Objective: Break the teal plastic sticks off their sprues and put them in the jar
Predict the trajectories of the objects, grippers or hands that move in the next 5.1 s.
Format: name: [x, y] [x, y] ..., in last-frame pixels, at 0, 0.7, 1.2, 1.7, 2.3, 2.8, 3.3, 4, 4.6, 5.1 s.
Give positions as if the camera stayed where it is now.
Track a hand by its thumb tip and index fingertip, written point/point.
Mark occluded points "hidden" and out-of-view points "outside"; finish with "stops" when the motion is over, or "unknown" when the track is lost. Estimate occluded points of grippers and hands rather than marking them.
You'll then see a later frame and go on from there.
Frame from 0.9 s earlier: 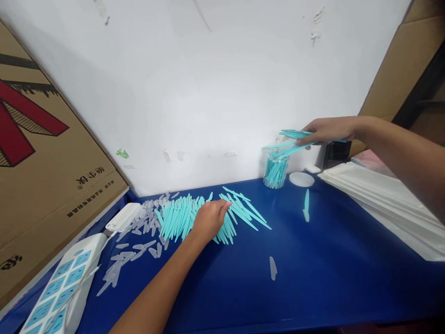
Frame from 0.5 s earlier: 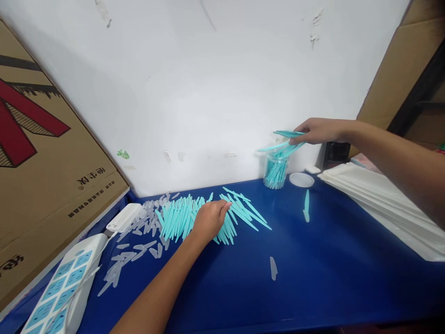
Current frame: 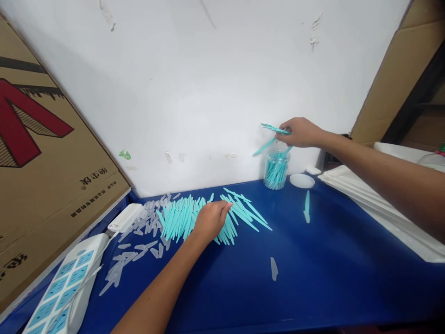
small bunch of teal plastic sticks: [277, 129] [299, 102] [282, 139] [285, 128] [271, 144] [284, 145] [282, 144] [278, 144] [274, 136] [270, 140]
single teal plastic stick: [265, 147] [274, 127] [279, 156] hidden hidden hidden hidden hidden hidden hidden
right hand: [275, 139]/[281, 142] [292, 117]/[298, 121] [281, 149]/[288, 149] [276, 137]/[282, 142] [268, 150]/[276, 152] [277, 157]/[286, 158] [277, 158]/[286, 157] [277, 156]/[277, 157] [269, 151]/[273, 150] [268, 154]/[269, 153]

